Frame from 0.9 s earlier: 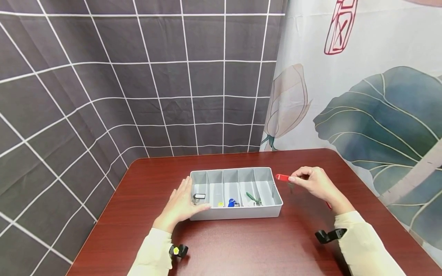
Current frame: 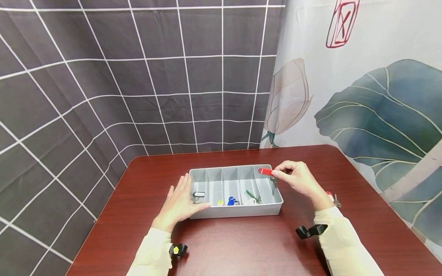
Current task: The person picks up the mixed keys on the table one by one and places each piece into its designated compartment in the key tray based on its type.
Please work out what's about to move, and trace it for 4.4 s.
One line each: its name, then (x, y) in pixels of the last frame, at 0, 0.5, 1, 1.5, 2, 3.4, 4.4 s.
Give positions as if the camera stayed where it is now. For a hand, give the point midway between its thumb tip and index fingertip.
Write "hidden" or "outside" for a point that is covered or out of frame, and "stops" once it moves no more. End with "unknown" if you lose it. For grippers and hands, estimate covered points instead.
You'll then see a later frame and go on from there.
key with red tag: (267, 172) (264, 175) (266, 179) (267, 183) (267, 185) (267, 191) (267, 191)
right hand: (277, 174) (274, 176) (276, 181) (276, 184) (276, 187) (277, 178) (302, 174)

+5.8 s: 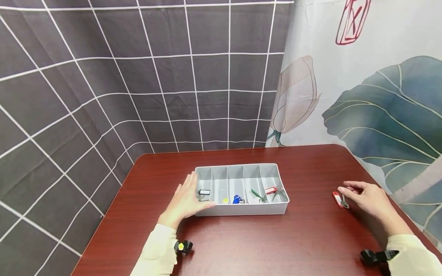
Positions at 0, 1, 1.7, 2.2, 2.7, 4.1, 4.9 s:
key with red tag: (339, 199) (338, 198) (327, 197) (310, 189) (298, 185) stops
right hand: (347, 188) (345, 201) (330, 200) (313, 192) (301, 188) stops

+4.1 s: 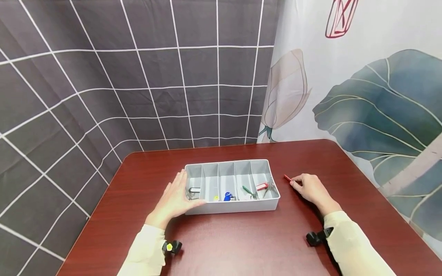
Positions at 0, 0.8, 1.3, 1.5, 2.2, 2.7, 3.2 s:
key with red tag: (289, 179) (288, 179) (287, 174) (287, 171) (282, 167) (274, 172) hidden
right hand: (295, 183) (295, 183) (294, 178) (294, 175) (290, 170) (284, 174) unknown

